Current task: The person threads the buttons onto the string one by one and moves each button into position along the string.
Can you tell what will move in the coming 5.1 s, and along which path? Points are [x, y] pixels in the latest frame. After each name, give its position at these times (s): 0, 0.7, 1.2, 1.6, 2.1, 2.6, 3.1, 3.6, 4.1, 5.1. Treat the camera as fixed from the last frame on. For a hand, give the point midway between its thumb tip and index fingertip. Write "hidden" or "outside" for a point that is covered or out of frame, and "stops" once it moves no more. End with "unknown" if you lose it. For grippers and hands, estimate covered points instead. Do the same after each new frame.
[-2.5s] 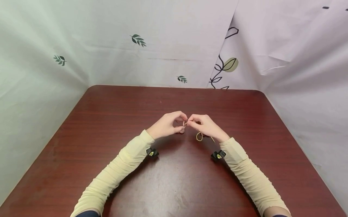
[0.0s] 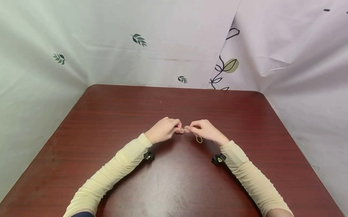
yellow string: [199, 139] [199, 138] [193, 130] [189, 130] [189, 131] [189, 131] [186, 135] [186, 136] [185, 137] [195, 138]
pale pink button: [187, 128] [190, 130] [196, 130] [200, 129] [203, 130] [206, 131] [204, 135] stops
left hand: [177, 130] [175, 131] [168, 130] [160, 131] [155, 131] [151, 128] [155, 123] [162, 120] [173, 122] [179, 126]
right hand: [187, 132] [191, 134] [199, 132] [202, 131] [204, 133] [207, 134] [208, 133] [193, 129] [177, 127] [185, 124]

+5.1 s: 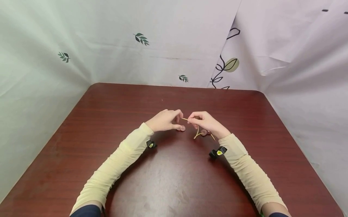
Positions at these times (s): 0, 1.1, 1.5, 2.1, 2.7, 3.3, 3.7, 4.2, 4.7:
pale pink button: [183, 128] [182, 125] [179, 122] [178, 121] [180, 121] [180, 122] [181, 122] stops

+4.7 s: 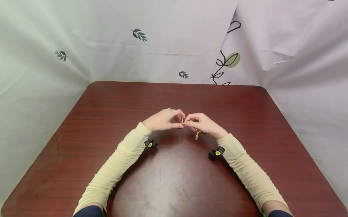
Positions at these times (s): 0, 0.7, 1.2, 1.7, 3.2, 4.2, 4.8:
yellow string: [197, 136] [196, 136] [197, 136] [197, 137] [192, 134] [185, 122] [186, 120]
pale pink button: [183, 121] [183, 122] [185, 121] [186, 122] [189, 123] [194, 127] [202, 128]
left hand: [181, 125] [182, 124] [181, 122] [180, 123] [170, 117] [160, 106] [158, 107]
right hand: [183, 126] [183, 124] [184, 123] [184, 124] [190, 126] [195, 129] [204, 129]

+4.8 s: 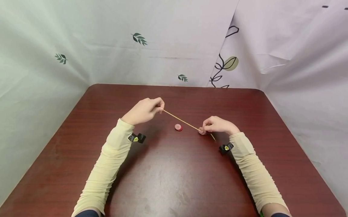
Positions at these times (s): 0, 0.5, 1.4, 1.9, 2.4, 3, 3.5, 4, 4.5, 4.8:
yellow string: [186, 122] [187, 130] [187, 132] [197, 133] stops
left hand: [158, 109] [163, 113] [178, 117] [180, 121] [181, 130] [177, 134] [176, 129] [177, 125] stops
right hand: [204, 132] [203, 128] [181, 120] [185, 122] [186, 123] [187, 124] stops

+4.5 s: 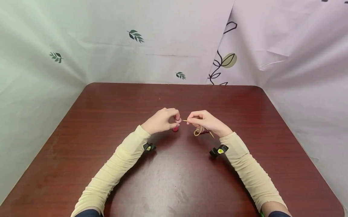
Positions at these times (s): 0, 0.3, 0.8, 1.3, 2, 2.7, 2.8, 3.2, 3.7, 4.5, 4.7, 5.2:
yellow string: [197, 132] [197, 132] [197, 133] [197, 131] [197, 132] [197, 132] [196, 132] [196, 132] [196, 132] [194, 125] [192, 123] [186, 119]
pale pink button: [178, 121] [179, 120] [178, 118] [179, 118] [181, 118] [184, 120] [185, 120] [185, 120] [186, 120] [187, 120] [187, 121] [190, 124]
left hand: [176, 124] [177, 122] [179, 120] [180, 120] [182, 121] [182, 124] [182, 124] [182, 123] [181, 120] [175, 112] [175, 112] [173, 110]

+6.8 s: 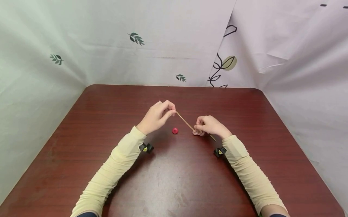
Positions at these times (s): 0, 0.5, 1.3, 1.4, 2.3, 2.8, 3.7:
yellow string: [188, 124] [186, 128] [194, 129] stops
red button: [175, 131] [175, 131] [175, 131] [175, 131] [175, 132] [174, 132] [182, 137]
left hand: [172, 112] [176, 117] [180, 122] [181, 122] [174, 136] [172, 134] [180, 139]
right hand: [195, 128] [180, 119] [184, 121] [184, 121] [185, 125] stops

